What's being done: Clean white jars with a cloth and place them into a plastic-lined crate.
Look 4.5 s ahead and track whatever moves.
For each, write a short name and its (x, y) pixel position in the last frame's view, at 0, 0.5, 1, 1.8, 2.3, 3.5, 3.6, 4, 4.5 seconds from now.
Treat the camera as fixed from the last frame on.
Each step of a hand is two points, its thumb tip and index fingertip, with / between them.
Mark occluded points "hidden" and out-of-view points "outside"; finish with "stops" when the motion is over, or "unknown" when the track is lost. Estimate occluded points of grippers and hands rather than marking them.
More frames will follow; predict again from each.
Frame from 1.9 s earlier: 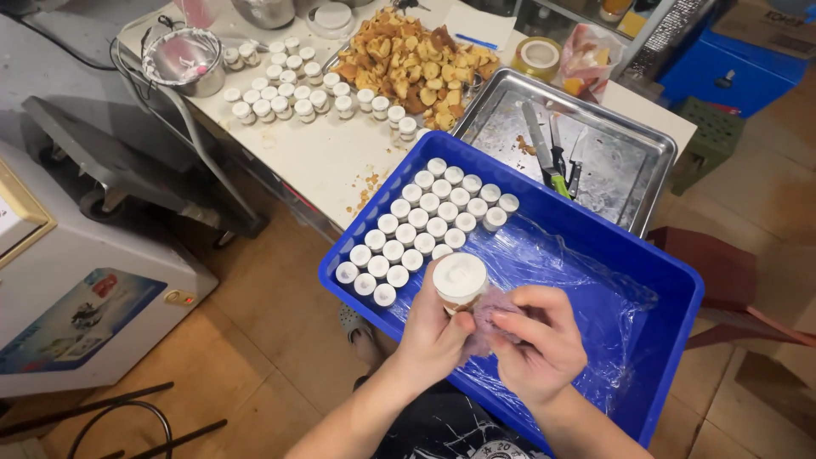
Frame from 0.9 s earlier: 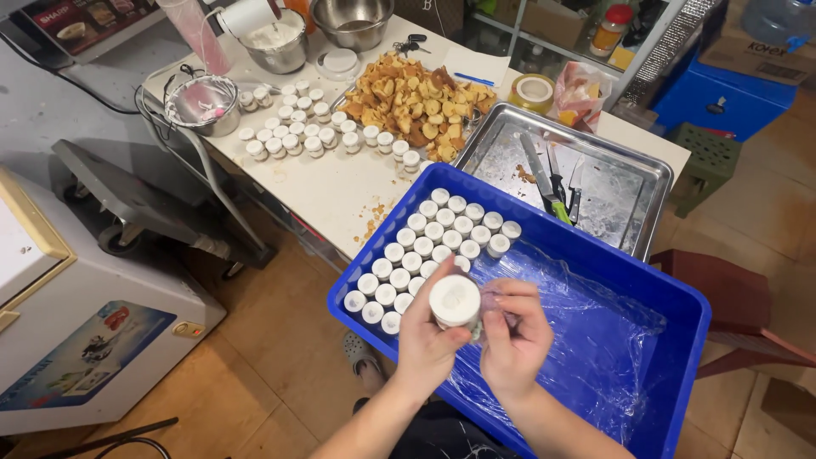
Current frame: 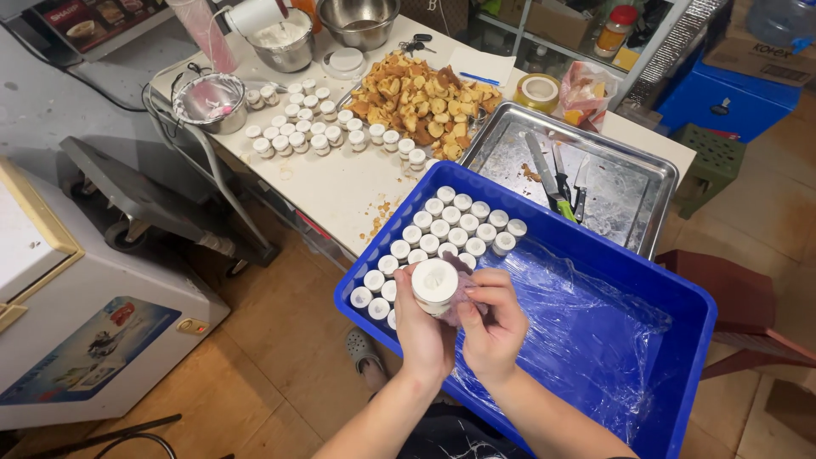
purple and green cloth: (462, 296) (464, 306) (476, 326) (491, 354) (503, 336) (518, 398) (525, 415) (532, 390) (468, 333)
small white-lidded jar: (435, 283) (440, 290) (451, 317) (449, 311) (500, 279) (487, 249) stops
small white-lidded jar: (431, 163) (431, 163) (431, 163) (431, 163) (431, 163) (425, 161) (423, 162) (371, 157) (411, 230)
left hand: (393, 276)/(430, 266) (399, 279)/(432, 275) (435, 281)/(455, 294) (439, 291)/(457, 305) (426, 318)/(436, 318) (434, 193)/(429, 172) (439, 193)/(433, 171) (397, 183)/(380, 179) (449, 288)/(429, 241)
right hand: (458, 302)/(469, 296) (469, 296)/(473, 290) (479, 305)/(478, 297) (480, 343)/(470, 306) (491, 292)/(502, 275) (526, 392)/(544, 365) (537, 410)/(550, 387) (554, 373)/(554, 365) (465, 323)/(476, 279)

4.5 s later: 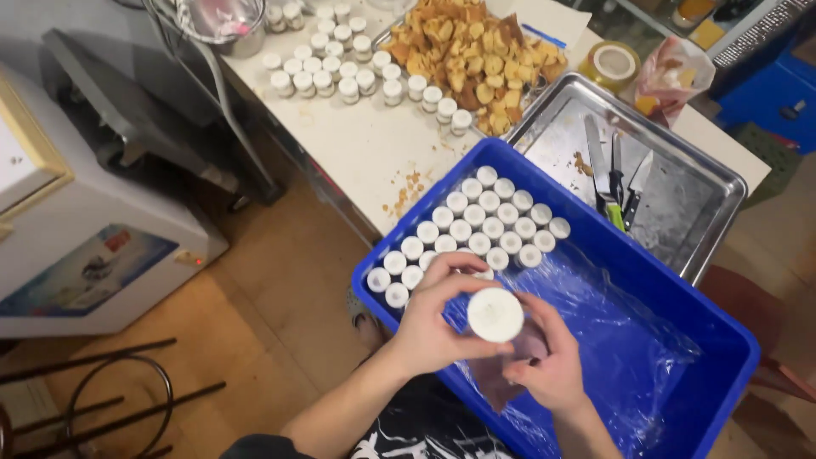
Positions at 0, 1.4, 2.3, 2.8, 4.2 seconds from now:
purple and green cloth: (502, 370) (525, 444) (521, 449) (520, 453) (511, 455)
small white-lidded jar: (495, 315) (533, 427) (531, 436) (528, 440) (536, 380)
left hand: (504, 344)/(489, 285) (488, 425)/(487, 417) (485, 439)/(480, 434) (486, 444)/(480, 442) (425, 354)/(427, 347)
right hand: (502, 362)/(517, 306) (527, 438)/(532, 367) (529, 443)/(531, 371) (526, 445)/(530, 373) (574, 401)/(509, 356)

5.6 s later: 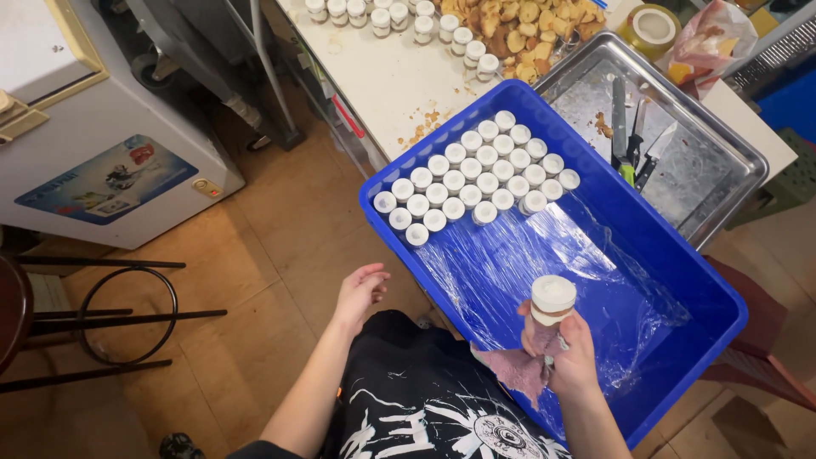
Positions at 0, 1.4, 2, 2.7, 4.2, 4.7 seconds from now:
purple and green cloth: (518, 367) (483, 271) (443, 243) (423, 206) (400, 268) (399, 242)
small white-lidded jar: (552, 300) (448, 187) (390, 163) (339, 166) (306, 264) (347, 268)
left hand: (379, 275)/(382, 266) (463, 244)/(463, 214) (427, 228)/(408, 206) (369, 188)/(396, 188) (388, 244)/(394, 282) (409, 255)/(427, 271)
right hand: (577, 314)/(535, 299) (509, 246)/(509, 234) (455, 227)/(464, 211) (399, 231)/(410, 222) (387, 250)/(386, 247) (386, 252)/(387, 245)

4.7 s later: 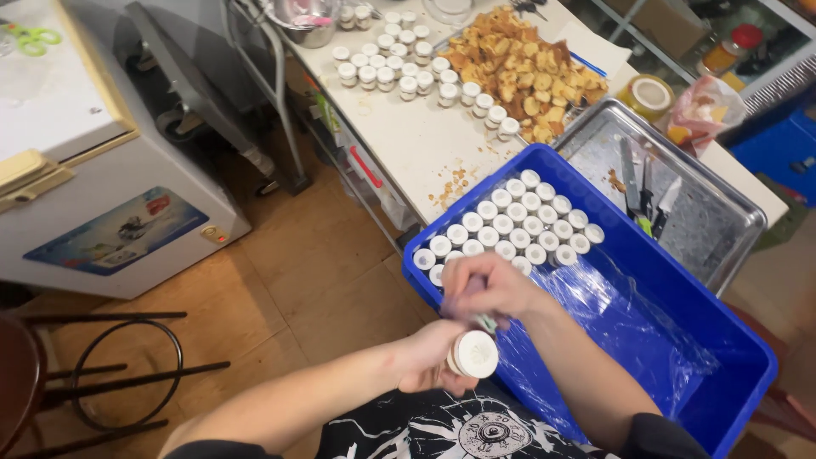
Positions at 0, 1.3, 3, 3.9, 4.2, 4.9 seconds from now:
purple and green cloth: (472, 309) (557, 328) hidden (609, 382) (574, 369) (489, 295)
small white-lidded jar: (474, 354) (563, 268) (547, 265) stops
small white-lidded jar: (509, 129) (509, 129) (505, 183) (611, 326) (577, 316) (447, 258)
left hand: (480, 321)/(505, 338) (447, 335)/(454, 334) (516, 204)/(507, 187) (622, 348)/(611, 312) (587, 333)/(582, 304) (473, 273)/(458, 244)
right hand: (460, 319)/(459, 311) (538, 279)/(559, 276) unknown

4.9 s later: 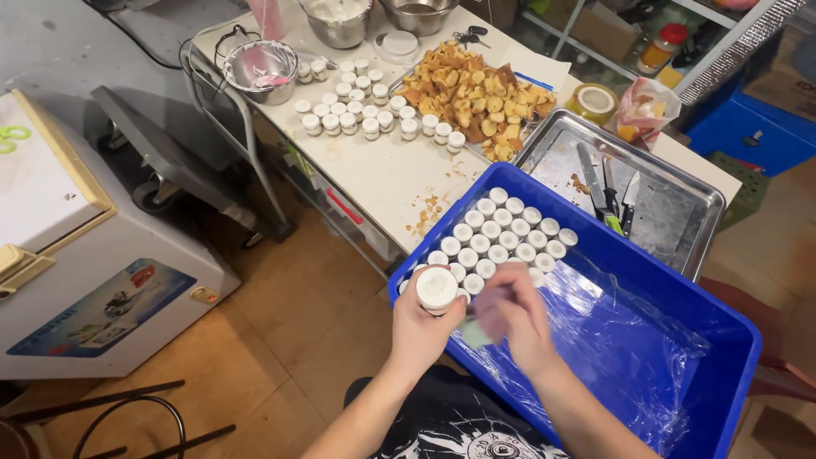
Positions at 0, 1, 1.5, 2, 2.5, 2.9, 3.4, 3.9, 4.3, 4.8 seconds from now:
purple and green cloth: (485, 319) (424, 309) (427, 312) (430, 315) (430, 311) (426, 317) (429, 335) (468, 311) (502, 347) (542, 319)
small white-lidded jar: (436, 289) (379, 286) (390, 291) (393, 295) (393, 299) (388, 299) (388, 319) (396, 306) (476, 331) (536, 300)
left hand: (464, 299)/(446, 272) (411, 298)/(387, 269) (420, 306)/(405, 282) (419, 309)/(406, 266) (423, 319)/(410, 283) (416, 318)/(408, 289) (405, 346)/(393, 245) (417, 327)/(377, 237) (486, 356)/(451, 270) (452, 355)/(424, 307)
right hand: (501, 305)/(499, 285) (430, 296)/(441, 291) (427, 299)/(438, 294) (434, 301)/(445, 296) (434, 295)/(443, 290) (427, 301)/(437, 295) (422, 303)/(431, 295) (465, 290)/(468, 268) (474, 357)/(480, 320) (521, 311)/(538, 297)

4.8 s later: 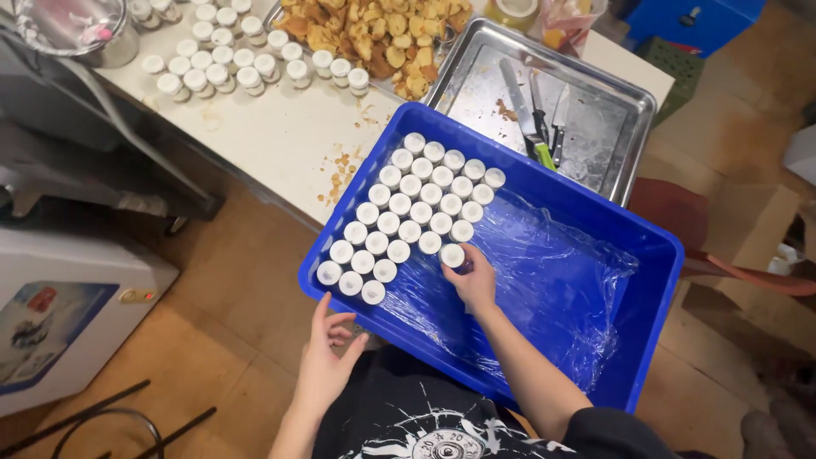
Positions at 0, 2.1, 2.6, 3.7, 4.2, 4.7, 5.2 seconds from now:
purple and green cloth: (464, 269) hidden (511, 319) (535, 347) (529, 363) (524, 362) (523, 385)
small white-lidded jar: (453, 256) (431, 250) stops
small white-lidded jar: (358, 80) (325, 170) (454, 279) (514, 329) (495, 326) (499, 343) (497, 359)
left hand: (364, 338)/(327, 293) (346, 184)/(321, 159) (473, 300)/(452, 258) (512, 360)/(494, 300) (451, 313)/(493, 295) (460, 310)/(491, 320) (467, 316)/(492, 339)

